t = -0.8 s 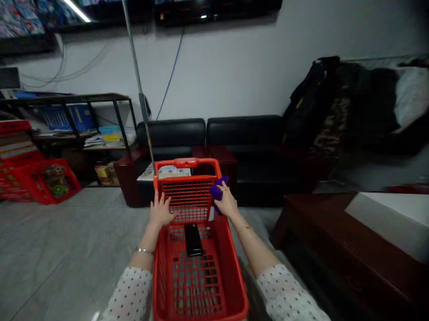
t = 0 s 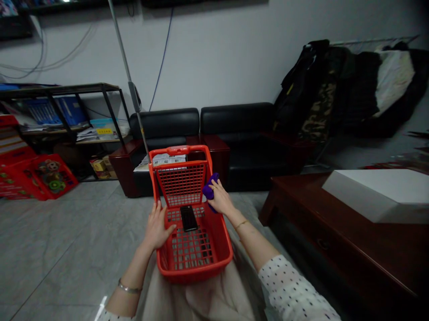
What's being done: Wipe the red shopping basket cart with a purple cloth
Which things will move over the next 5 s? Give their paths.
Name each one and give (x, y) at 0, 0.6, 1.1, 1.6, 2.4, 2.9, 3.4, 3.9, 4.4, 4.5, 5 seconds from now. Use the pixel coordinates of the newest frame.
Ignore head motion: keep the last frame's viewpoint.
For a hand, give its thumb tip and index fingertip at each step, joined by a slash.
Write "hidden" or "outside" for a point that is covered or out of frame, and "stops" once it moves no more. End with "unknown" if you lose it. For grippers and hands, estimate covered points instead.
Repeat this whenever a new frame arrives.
red shopping basket cart: (189, 218) (187, 219) (188, 224) (189, 213) (188, 205) (183, 198) (180, 197) (179, 195) (179, 195) (179, 193) (182, 195)
purple cloth: (210, 190) (220, 235) (217, 241) (225, 215) (218, 220) (211, 214) (222, 197) (182, 191) (195, 192) (186, 191) (196, 191)
left hand: (173, 224)/(166, 206) (172, 222)/(164, 204) (170, 222)/(164, 205) (186, 221)/(179, 206) (174, 202)/(171, 197) (186, 203)/(177, 197) (160, 194)/(159, 194) (165, 194)/(162, 194) (168, 193)/(166, 194) (167, 194)/(167, 192) (135, 187)/(133, 178)
right hand: (211, 198)/(208, 185) (222, 248)/(216, 228) (210, 251)/(208, 239) (226, 216)/(223, 215) (222, 217)/(218, 215) (213, 213)/(213, 208) (225, 193)/(225, 192) (181, 190)/(183, 188) (197, 189)/(198, 187) (187, 190)/(188, 187) (197, 189)/(197, 185)

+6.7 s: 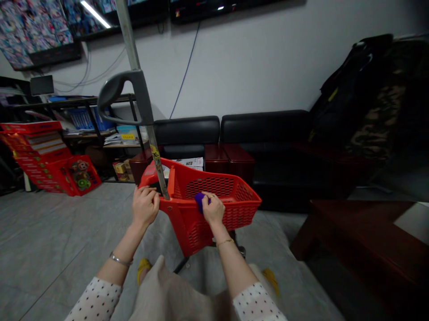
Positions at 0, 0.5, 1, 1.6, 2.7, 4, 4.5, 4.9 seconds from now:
red shopping basket cart: (201, 205) (199, 204) (196, 205) (200, 205) (202, 209) (191, 205) (185, 211) (182, 211)
purple cloth: (200, 200) (197, 201) (195, 201) (171, 199) (184, 204) (207, 206) (217, 212) (197, 211)
left hand: (157, 194)/(160, 196) (155, 194)/(159, 195) (149, 195)/(151, 197) (152, 194)/(154, 201) (154, 195)/(157, 201) (170, 193)/(174, 191) (172, 196)/(174, 189) (161, 194)/(164, 192)
right hand: (205, 195)/(201, 193) (199, 198)/(197, 195) (196, 199)/(195, 198) (174, 197)/(174, 193) (186, 201)/(185, 198) (211, 205)/(209, 199) (221, 214)/(217, 209) (188, 218)/(189, 211)

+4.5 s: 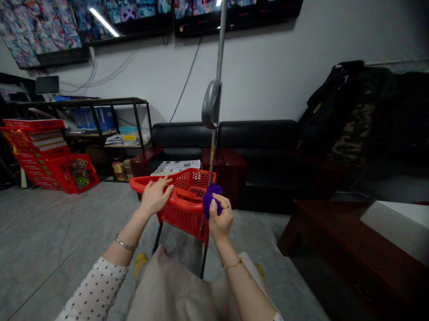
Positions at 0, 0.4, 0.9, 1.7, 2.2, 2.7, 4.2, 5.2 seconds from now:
red shopping basket cart: (184, 202) (182, 202) (181, 199) (180, 198) (179, 200) (185, 199) (194, 196) (194, 196)
purple cloth: (212, 200) (195, 199) (204, 195) (182, 172) (184, 187) (189, 187) (213, 186) (213, 188)
left hand: (174, 188)/(175, 183) (165, 186)/(167, 186) (172, 185)/(171, 184) (156, 187)/(156, 196) (159, 187)/(159, 197) (168, 186)/(166, 195) (184, 183)/(181, 191) (184, 185)/(182, 194)
right hand: (215, 201)/(211, 198) (188, 204)/(189, 199) (191, 197)/(192, 193) (185, 168)/(184, 171) (181, 192)/(184, 188) (176, 194)/(178, 187) (201, 194)/(200, 187) (204, 197)/(201, 190)

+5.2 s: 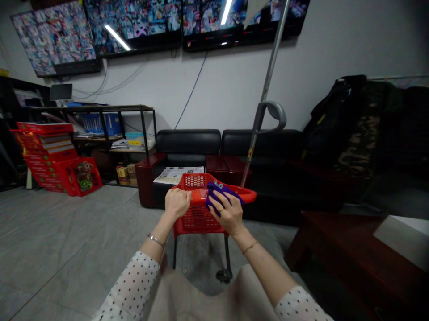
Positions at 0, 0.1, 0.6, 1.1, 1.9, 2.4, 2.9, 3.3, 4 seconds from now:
red shopping basket cart: (200, 203) (199, 204) (202, 204) (205, 204) (203, 203) (204, 204) (204, 207) (208, 209) (211, 211)
purple cloth: (220, 196) (215, 195) (222, 193) (230, 192) (229, 192) (230, 191) (214, 197) (242, 195) (270, 206)
left hand: (190, 192)/(188, 201) (190, 192)/(188, 201) (190, 192)/(188, 201) (189, 192)/(186, 202) (190, 191)/(187, 200) (191, 192)/(187, 201) (198, 200)/(195, 204) (194, 201)/(198, 205) (216, 214)/(216, 203)
right hand: (211, 205)/(208, 197) (204, 204)/(201, 196) (217, 194)/(216, 190) (227, 201)/(225, 193) (223, 196)/(222, 188) (232, 192)/(230, 188) (213, 199)/(211, 196) (242, 197)/(237, 196) (253, 205)/(253, 207)

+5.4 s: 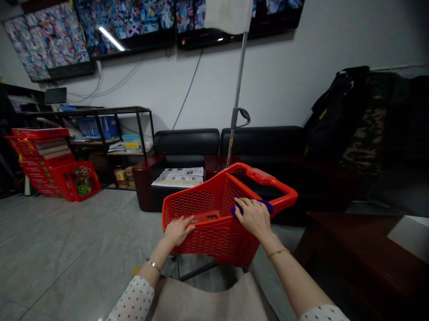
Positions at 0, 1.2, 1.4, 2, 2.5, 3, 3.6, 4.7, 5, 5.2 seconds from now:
purple cloth: (251, 208) (248, 208) (265, 197) (265, 200) (213, 220) (238, 211) (259, 201) (245, 210) (221, 219) (259, 203)
right hand: (237, 205)/(236, 199) (238, 207)/(238, 208) (261, 196)/(258, 197) (256, 200)/(254, 198) (207, 222)/(208, 218) (225, 211)/(226, 211) (252, 200)/(253, 201) (231, 209)/(232, 212) (216, 218)/(217, 217) (250, 202)/(250, 202)

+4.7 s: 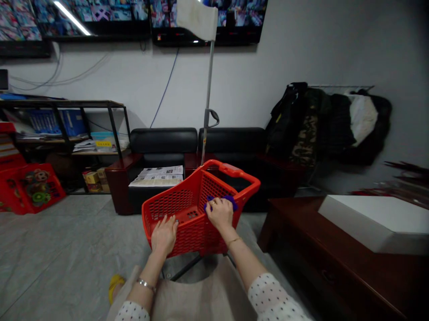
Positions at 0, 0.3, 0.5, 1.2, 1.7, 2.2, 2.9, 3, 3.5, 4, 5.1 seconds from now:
red shopping basket cart: (194, 212) (193, 212) (195, 212) (195, 211) (194, 210) (196, 214) (197, 212) (198, 212) (200, 213) (195, 214) (186, 224)
purple cloth: (220, 203) (200, 213) (231, 196) (219, 203) (209, 209) (229, 196) (201, 213) (207, 211) (213, 222) (213, 220) (214, 236)
left hand: (176, 223)/(175, 217) (173, 224)/(173, 217) (175, 225)/(174, 217) (176, 224)/(175, 215) (177, 224)/(176, 215) (175, 226)/(173, 218) (163, 228)/(164, 227) (169, 232)/(169, 229) (183, 226)/(182, 217) (184, 233)/(183, 229) (172, 234)/(164, 212)
right hand: (208, 203)/(209, 206) (195, 213)/(196, 212) (224, 196)/(224, 196) (212, 202)/(212, 204) (201, 208)/(202, 209) (228, 196)/(227, 194) (197, 212)/(197, 213) (202, 210)/(202, 212) (209, 223)/(205, 225) (212, 216)/(208, 219) (215, 245)/(209, 237)

